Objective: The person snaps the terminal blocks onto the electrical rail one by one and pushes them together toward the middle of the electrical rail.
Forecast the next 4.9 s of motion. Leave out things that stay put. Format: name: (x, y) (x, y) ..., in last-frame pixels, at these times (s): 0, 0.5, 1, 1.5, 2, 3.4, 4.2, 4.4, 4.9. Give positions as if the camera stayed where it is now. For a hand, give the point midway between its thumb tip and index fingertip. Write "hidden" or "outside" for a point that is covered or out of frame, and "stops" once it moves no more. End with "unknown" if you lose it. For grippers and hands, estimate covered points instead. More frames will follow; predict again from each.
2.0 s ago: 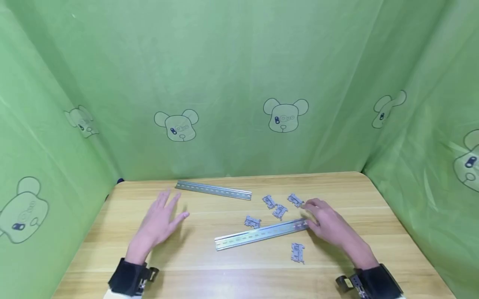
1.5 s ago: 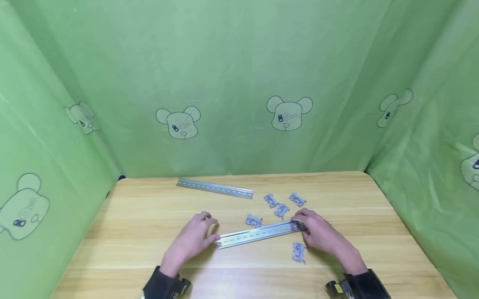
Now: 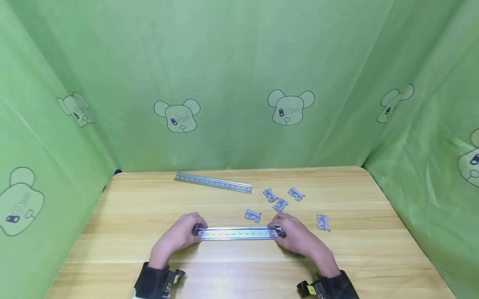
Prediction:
gray terminal block: (298, 248) (298, 248) (298, 248) (296, 245) (301, 240) (282, 232) (257, 232) (251, 233) (239, 232)
right hand: (282, 231) (284, 230) (307, 237) (303, 246) (306, 241) (292, 230) (267, 230) (262, 230) (250, 230)

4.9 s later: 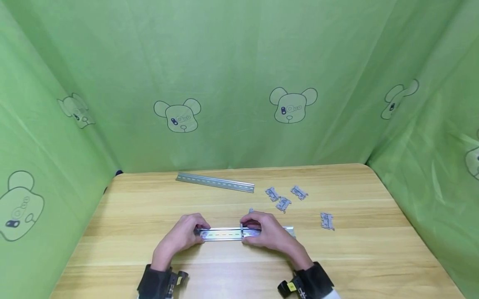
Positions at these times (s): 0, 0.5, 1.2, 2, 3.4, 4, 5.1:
gray terminal block: (252, 211) (252, 211) (252, 211) (254, 215) (283, 215) (296, 225) (294, 228)
right hand: (253, 230) (247, 230) (259, 217) (269, 213) (292, 214) (305, 225) (303, 229)

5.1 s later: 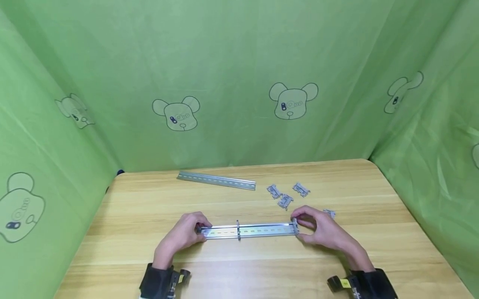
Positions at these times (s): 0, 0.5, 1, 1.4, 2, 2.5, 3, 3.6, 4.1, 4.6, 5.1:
gray terminal block: (296, 226) (286, 227) (264, 228) (253, 228) (245, 229) stops
gray terminal block: (329, 214) (329, 214) (329, 214) (329, 214) (329, 214) (329, 214) (329, 214) (329, 214) (329, 217) (325, 216) (309, 215)
right hand: (305, 227) (295, 227) (275, 228) (263, 228) (254, 228) (255, 227) (301, 207) (331, 213) (334, 216) (331, 216) (319, 215)

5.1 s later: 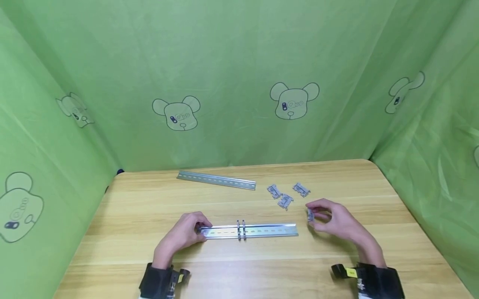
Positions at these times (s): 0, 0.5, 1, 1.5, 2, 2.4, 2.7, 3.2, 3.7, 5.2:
gray terminal block: (310, 215) (298, 226) (298, 226) (294, 226) (278, 227) (262, 228) (253, 229) (244, 229) (242, 230) (248, 230)
right hand: (319, 215) (310, 226) (309, 226) (306, 225) (288, 226) (273, 227) (264, 228) (255, 228) (250, 229) (254, 230)

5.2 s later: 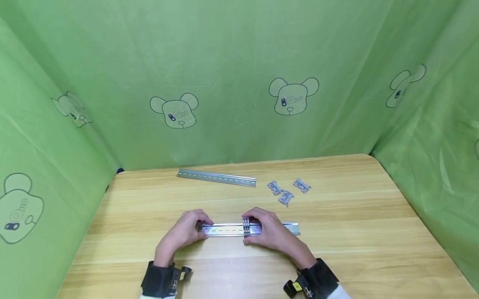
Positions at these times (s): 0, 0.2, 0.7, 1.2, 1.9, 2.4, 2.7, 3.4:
silver slotted DIN rail: (249, 230) (248, 229) (245, 228) (244, 218) (243, 212) stops
gray terminal block: (244, 228) (244, 228) (241, 226) (241, 215) (242, 210) stops
gray terminal block: (246, 228) (246, 228) (244, 226) (243, 215) (244, 210) stops
gray terminal block: (249, 228) (248, 228) (246, 226) (244, 215) (245, 210) stops
left hand: (223, 229) (223, 230) (220, 228) (221, 218) (221, 206) (203, 177) (201, 176) (200, 180)
right hand: (255, 227) (266, 225) (292, 226) (291, 216) (286, 202) (264, 183) (260, 184) (265, 182)

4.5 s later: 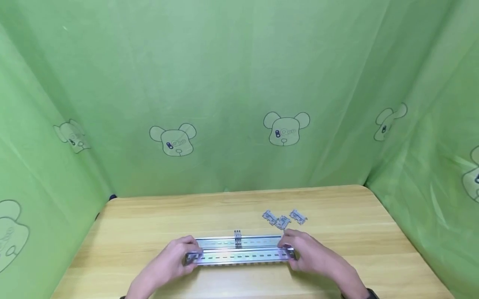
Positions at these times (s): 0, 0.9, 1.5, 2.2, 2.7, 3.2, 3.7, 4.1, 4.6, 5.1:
silver slotted DIN rail: (240, 257) (247, 276) (248, 276) (248, 276) (248, 275) stops
gray terminal block: (298, 217) (298, 217) (298, 217) (296, 217) (306, 222) (308, 244) (306, 265) (303, 269) (290, 271) (270, 271)
left hand: (212, 258) (218, 276) stops
right hand: (295, 253) (302, 274) (313, 220) (310, 217) (315, 220) (317, 245) (316, 264) (314, 268) (301, 271) (282, 270)

